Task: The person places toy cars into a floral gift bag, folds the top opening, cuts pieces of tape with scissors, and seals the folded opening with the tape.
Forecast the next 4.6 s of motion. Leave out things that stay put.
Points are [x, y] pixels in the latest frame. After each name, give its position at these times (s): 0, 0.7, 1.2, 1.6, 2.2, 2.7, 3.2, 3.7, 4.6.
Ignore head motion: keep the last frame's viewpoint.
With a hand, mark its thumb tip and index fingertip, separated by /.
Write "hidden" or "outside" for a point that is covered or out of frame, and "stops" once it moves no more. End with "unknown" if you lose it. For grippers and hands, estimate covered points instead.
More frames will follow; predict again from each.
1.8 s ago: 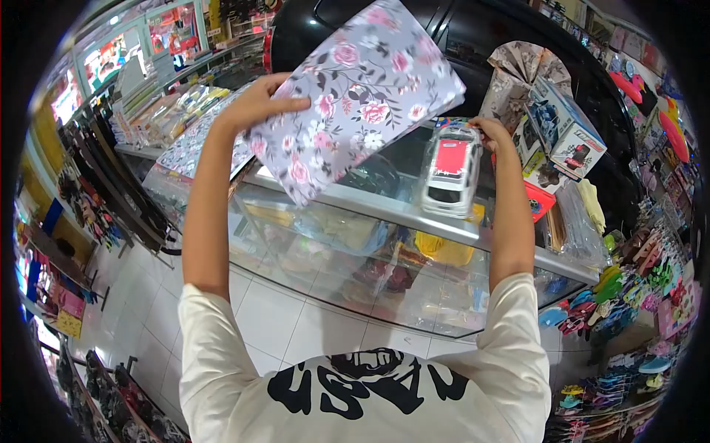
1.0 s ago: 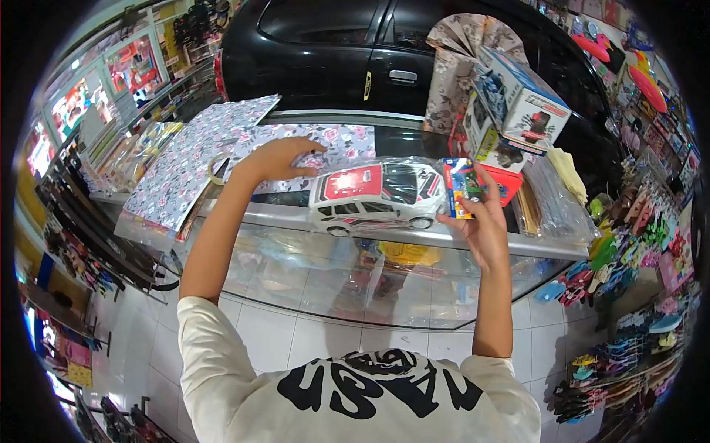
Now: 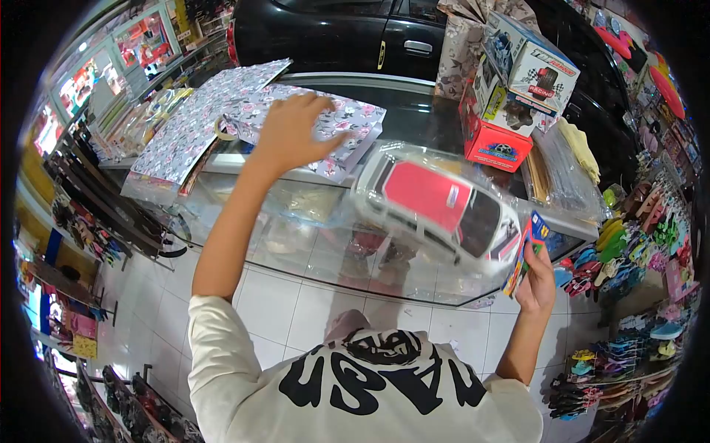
floral paper gift bag: [308, 128] [303, 124] [304, 125] [300, 126] [282, 111] [293, 111] [287, 108] [289, 103] [286, 97]
packaged white toy car with red roof: [438, 208] [409, 153] [391, 165] [382, 150] [367, 134] [364, 124] [357, 118] [358, 123] [354, 122]
left hand: [334, 130]/[330, 114] [333, 113]/[325, 109] [324, 114]/[317, 110] [331, 114]/[324, 112] [347, 125]/[333, 111] [296, 150]/[345, 81] [302, 141]/[351, 83] [286, 139]/[340, 82] [296, 133]/[347, 79]
right hand: [528, 247]/[524, 222] [482, 206]/[476, 191] [464, 202]/[460, 186] [451, 192]/[446, 178] [421, 148]/[430, 135] [389, 158]/[395, 94] [380, 154]/[375, 100] [377, 158]/[369, 99] [353, 140]/[360, 100]

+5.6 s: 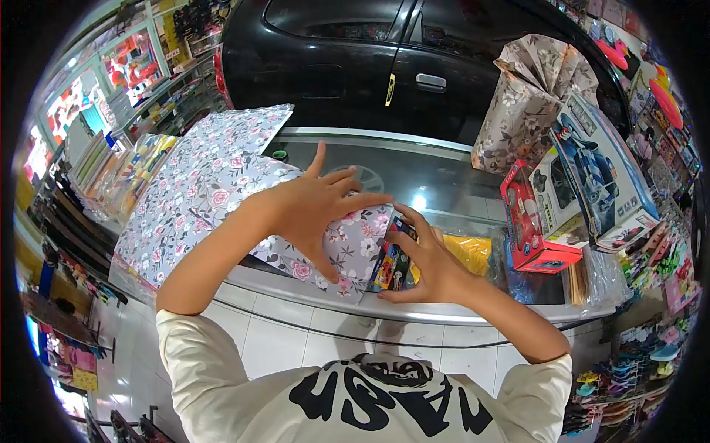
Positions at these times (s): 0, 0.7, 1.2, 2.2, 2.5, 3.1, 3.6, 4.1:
floral paper gift bag: [305, 221] [292, 222] [287, 225] [347, 118] [360, 109] [360, 108] [360, 109] [357, 113]
packaged white toy car with red roof: [390, 258] [378, 262] [371, 264] [422, 2] hidden hidden hidden hidden
left hand: [326, 279]/[386, 198] [317, 284]/[348, 231] [318, 296]/[340, 240] [277, 28]/[277, 26] [287, 43]/[296, 40] [330, 60]/[309, 36] [311, 51]/[303, 42] [317, 61]/[297, 41]
right hand: [387, 297]/[386, 236] [385, 295]/[382, 252] [390, 265]/[394, 224] [411, 9]/[399, 18] [425, 23]/[420, 29] [415, 13]/[410, 25] [412, 47]/[415, 35] [406, 47]/[418, 45]

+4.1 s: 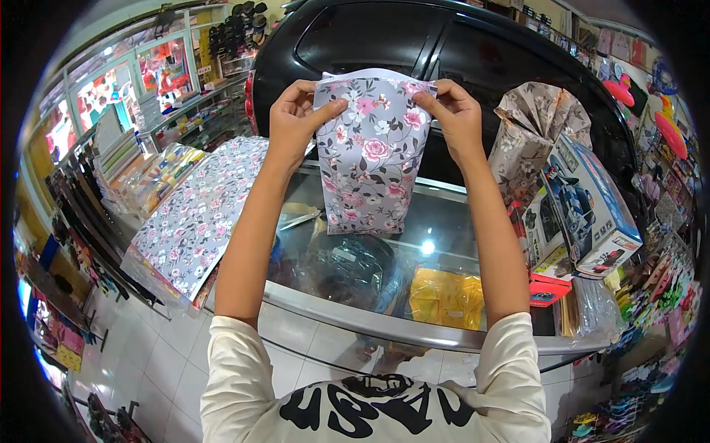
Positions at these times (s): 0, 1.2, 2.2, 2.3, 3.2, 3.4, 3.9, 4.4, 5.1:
left hand: [342, 106]/[327, 87] [328, 89]/[323, 75] [340, 92]/[343, 79] [340, 91]/[347, 72] [322, 101]/[336, 97] [322, 104]/[336, 100] [347, 99]/[353, 86] [355, 104]/[355, 87] [349, 108]/[342, 101]
right hand: [414, 99]/[423, 98] [427, 99]/[418, 94] [418, 92]/[413, 78] [419, 95]/[413, 79] [425, 105]/[412, 94] [421, 104]/[412, 92] [406, 99]/[404, 91] [411, 104]/[408, 92] [415, 110]/[416, 96]

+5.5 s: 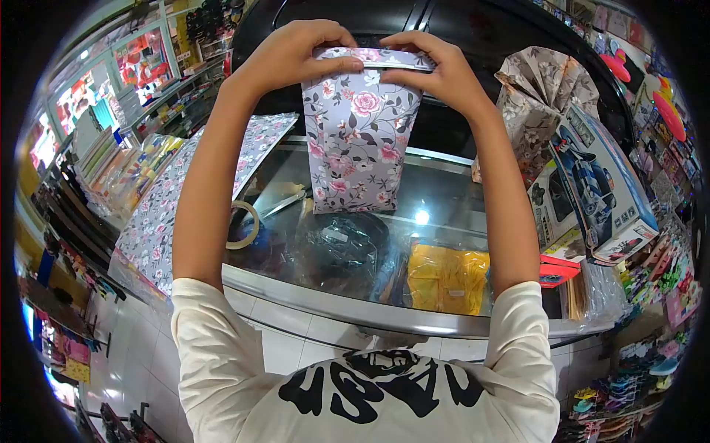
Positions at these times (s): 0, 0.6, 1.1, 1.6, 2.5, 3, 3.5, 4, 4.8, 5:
floral paper gift bag: [359, 131] [357, 127] [358, 132] [359, 133] [357, 133] [354, 133] [352, 133] [357, 128] [385, 188] [386, 201]
left hand: [353, 68]/[351, 48] [350, 56]/[346, 42] [342, 61]/[350, 48] [350, 63]/[348, 52] [319, 68]/[326, 57] [357, 62]/[343, 54] [355, 68]/[341, 55] [344, 59]/[323, 55] [462, 172]/[475, 171] [461, 230]/[474, 220]
right hand: [387, 72]/[387, 44] [398, 56]/[399, 48] [404, 63]/[396, 51] [399, 64]/[395, 52] [407, 65]/[401, 51] [392, 65]/[387, 56] [381, 62]/[376, 52] [398, 56]/[392, 45] [440, 241]/[459, 200] [430, 277]/[448, 249]

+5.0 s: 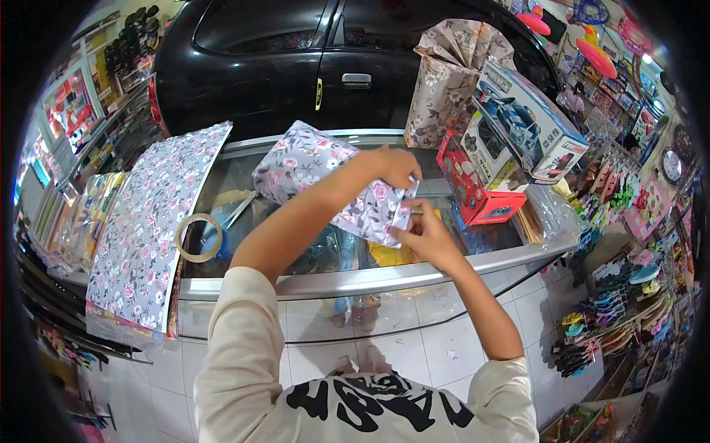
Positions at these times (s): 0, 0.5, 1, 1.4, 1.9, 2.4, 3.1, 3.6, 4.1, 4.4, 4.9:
roll of clear tape: [199, 237] [199, 237] [199, 238] [244, 306] [305, 343] [385, 373] [365, 379] [336, 350] [346, 349] [364, 360] [335, 405]
left hand: [408, 190]/[417, 179] [265, 236]/[267, 222] [209, 261]/[204, 254] [218, 333]/[223, 324] [291, 371]/[283, 356] [371, 392]/[365, 384] [357, 403]/[347, 397] [318, 373]/[319, 358] [333, 372]/[336, 354] [356, 386]/[355, 370] [339, 432]/[332, 417]
right hand: [392, 235]/[401, 208] [436, 208]/[436, 200] [267, 292]/[245, 249] [253, 317]/[239, 268] [325, 347]/[307, 334] [411, 375]/[408, 363] [422, 357]/[427, 354] [414, 335]/[394, 321] [451, 313]/[393, 331] [464, 326]/[413, 341] [374, 374]/[364, 355]

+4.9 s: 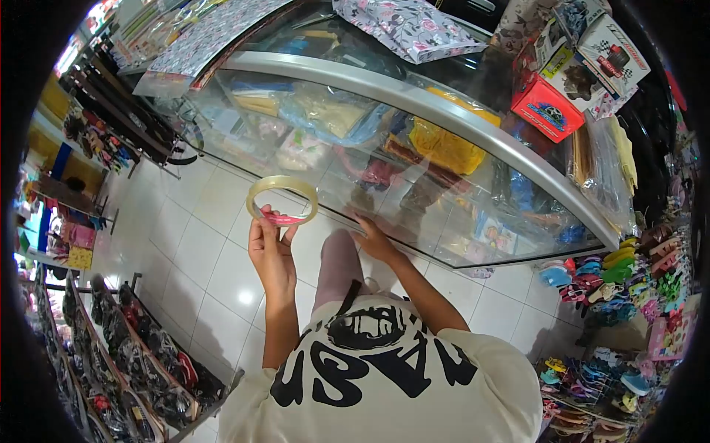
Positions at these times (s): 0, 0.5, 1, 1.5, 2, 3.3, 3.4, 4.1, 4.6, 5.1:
roll of clear tape: [282, 200] [297, 188] [311, 196] [334, 197] [329, 199] [230, 199] [236, 197] [326, 210] [342, 225] [345, 232]
left hand: [260, 221]/[268, 206] [274, 213]/[282, 204] [289, 215]/[295, 204] [325, 189]/[333, 176] [315, 219]/[296, 189] [219, 204]/[216, 186] [218, 201]/[214, 183] [301, 219]/[294, 193] [316, 236]/[312, 223] [338, 253]/[330, 229]
right hand: [351, 235]/[354, 213] [359, 272]/[361, 253] [345, 258]/[356, 256] [349, 235]/[353, 206] [360, 216]/[355, 194] [239, 216]/[243, 198] [241, 216]/[245, 197] [345, 223]/[342, 204] [357, 236]/[355, 213] [357, 239]/[353, 216]

